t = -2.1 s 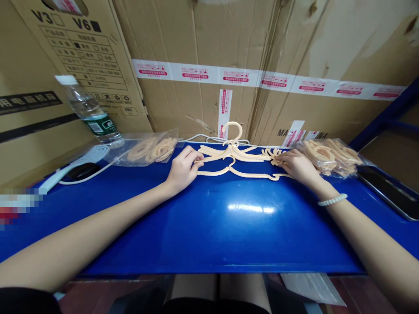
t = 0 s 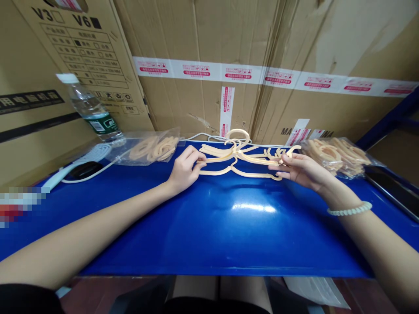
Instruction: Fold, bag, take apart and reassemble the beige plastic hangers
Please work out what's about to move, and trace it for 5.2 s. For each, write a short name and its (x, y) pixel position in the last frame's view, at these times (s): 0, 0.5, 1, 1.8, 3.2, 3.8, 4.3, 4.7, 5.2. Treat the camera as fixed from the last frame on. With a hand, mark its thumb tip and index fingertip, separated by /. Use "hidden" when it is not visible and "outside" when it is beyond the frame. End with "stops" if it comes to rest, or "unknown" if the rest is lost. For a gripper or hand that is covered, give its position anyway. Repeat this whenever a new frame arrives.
beige hanger body with hook: (234, 154) (235, 157) (235, 152) (233, 167) (232, 170) stops
beige detachable hanger arm: (290, 152) (289, 152) (298, 149) (302, 156) (285, 176) (285, 176) (286, 177) (285, 179) (289, 179)
left hand: (203, 160)/(205, 163) (203, 161)/(206, 165) (204, 162)/(206, 165) (196, 169)/(195, 171) (203, 177)/(204, 174) (204, 174)/(205, 172) (206, 172)/(206, 168) (205, 167)/(205, 167) (201, 166)/(205, 167)
right hand: (277, 156)/(279, 159) (273, 162)/(280, 163) (278, 160)/(283, 160) (293, 159)/(289, 157) (270, 183)/(268, 177) (270, 182)/(269, 178) (269, 182)/(269, 178) (273, 172)/(272, 174) (281, 169)/(284, 170)

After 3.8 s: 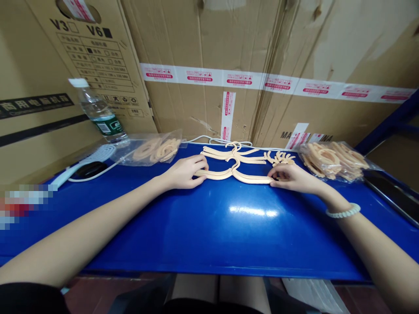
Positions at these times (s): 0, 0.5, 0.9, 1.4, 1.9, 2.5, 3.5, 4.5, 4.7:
left hand: (204, 175)/(206, 173) (207, 173)/(206, 170) (206, 168)/(206, 169) (202, 168)/(206, 168) (199, 168)/(206, 169) (197, 163)/(203, 163) (201, 160)/(207, 161) (208, 163)/(213, 163) (208, 164)/(212, 165)
right hand: (269, 184)/(268, 180) (268, 184)/(269, 180) (272, 175)/(271, 176) (280, 172)/(283, 173) (280, 181)/(281, 177) (281, 163)/(280, 165) (264, 172)/(259, 171) (283, 157)/(280, 157) (279, 168)/(272, 166)

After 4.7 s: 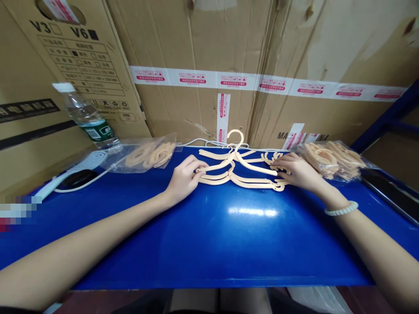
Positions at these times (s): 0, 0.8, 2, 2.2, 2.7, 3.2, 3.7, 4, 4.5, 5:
beige hanger body with hook: (233, 157) (227, 154) (228, 155) (230, 157) (231, 159) (232, 160) (231, 155) (231, 161) (229, 184) (231, 184)
beige detachable hanger arm: (279, 164) (275, 162) (296, 159) (292, 157) (285, 158) (284, 157) (295, 151) (298, 151) (289, 184) (290, 187)
left hand: (203, 169)/(207, 169) (200, 167)/(202, 167) (199, 166)/(200, 167) (199, 167)/(200, 167) (198, 166)/(201, 168) (198, 167)/(202, 169) (199, 167)/(202, 168) (192, 165)/(193, 167) (189, 177)/(192, 181) (193, 180)/(192, 184)
right hand: (276, 170)/(269, 168) (273, 168)/(268, 166) (275, 161)/(276, 159) (278, 159)/(279, 163) (270, 167)/(275, 168) (269, 168)/(277, 169) (274, 161)/(278, 160) (290, 153)/(289, 152) (288, 186)/(288, 184) (285, 191)/(290, 189)

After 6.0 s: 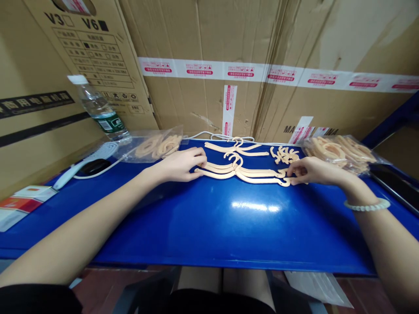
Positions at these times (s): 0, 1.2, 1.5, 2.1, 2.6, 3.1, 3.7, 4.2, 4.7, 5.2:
beige detachable hanger arm: (293, 180) (287, 177) (286, 176) (286, 176) (291, 178) stops
left hand: (202, 171)/(201, 169) (204, 172)/(208, 168) (206, 172)/(209, 169) (204, 173)/(209, 168) (202, 156)/(205, 154) (199, 157)/(206, 156) (202, 157)/(209, 158) (208, 152)/(213, 146) (216, 150)/(219, 148) (215, 141)/(219, 143)
right hand: (286, 183)/(289, 178) (271, 177)/(269, 170) (264, 180)/(262, 169) (264, 179)/(264, 171) (302, 137)/(300, 150) (291, 148)/(291, 148) (275, 159)/(272, 155) (274, 160)/(267, 153) (273, 161)/(266, 154) (300, 144)/(294, 146)

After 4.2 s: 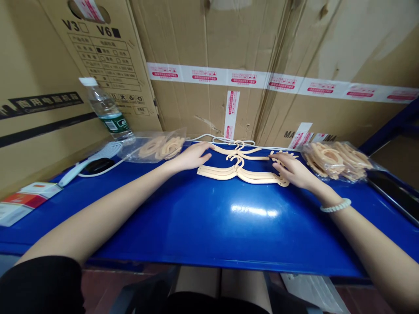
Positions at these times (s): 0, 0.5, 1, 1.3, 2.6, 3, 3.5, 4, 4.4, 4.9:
beige hanger body with hook: (237, 152) (238, 152) (243, 147) (241, 140) (237, 154) (237, 156) (238, 161) (238, 162) (236, 153) (230, 153)
beige detachable hanger arm: hidden hidden (297, 160) (288, 161) (284, 147) (295, 148) (284, 153) (286, 153) (289, 150) (300, 155)
left hand: (210, 154)/(215, 149) (217, 153)/(221, 151) (218, 144)/(221, 146) (215, 149)/(217, 149) (212, 166)/(219, 165) (212, 166)/(218, 165) (212, 166)/(219, 166) (211, 167)/(219, 166) (214, 168)/(217, 166) (205, 160)/(205, 160)
right hand: (274, 164)/(267, 157) (273, 165)/(266, 158) (300, 149)/(294, 151) (289, 161)/(282, 160) (288, 152)/(289, 151) (281, 160)/(283, 160) (274, 164)/(279, 166) (268, 167)/(277, 166) (273, 163)/(276, 161) (296, 156)/(295, 153)

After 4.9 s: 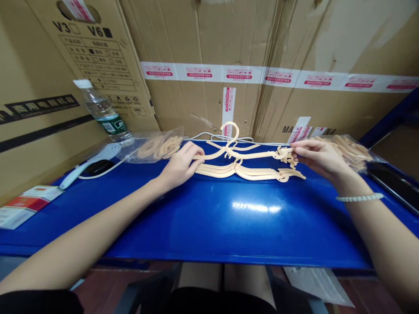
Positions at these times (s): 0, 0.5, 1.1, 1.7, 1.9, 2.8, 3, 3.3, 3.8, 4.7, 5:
beige hanger body with hook: (227, 150) (231, 177) (234, 178) (237, 176) stops
beige detachable hanger arm: (298, 149) (292, 175) (294, 182) (293, 177) (293, 177) (295, 178) (295, 179) (296, 178) (295, 180) stops
left hand: (203, 158)/(203, 158) (206, 174)/(206, 177) (205, 173)/(204, 177) (207, 172)/(209, 171) (207, 172)/(209, 171) (211, 175)/(217, 164) (210, 175)/(217, 164) (210, 175)/(217, 164) (211, 175)/(217, 165) (210, 175)/(218, 166) (211, 174)/(217, 162)
right hand: (294, 151)/(292, 147) (292, 178)/(292, 176) (292, 185)/(297, 183) (293, 177)/(300, 176) (293, 177)/(301, 175) (292, 184)/(289, 175) (293, 182)/(294, 180) (292, 178)/(297, 178) (293, 183)/(287, 172) (265, 182)/(265, 174) (272, 162)/(275, 164)

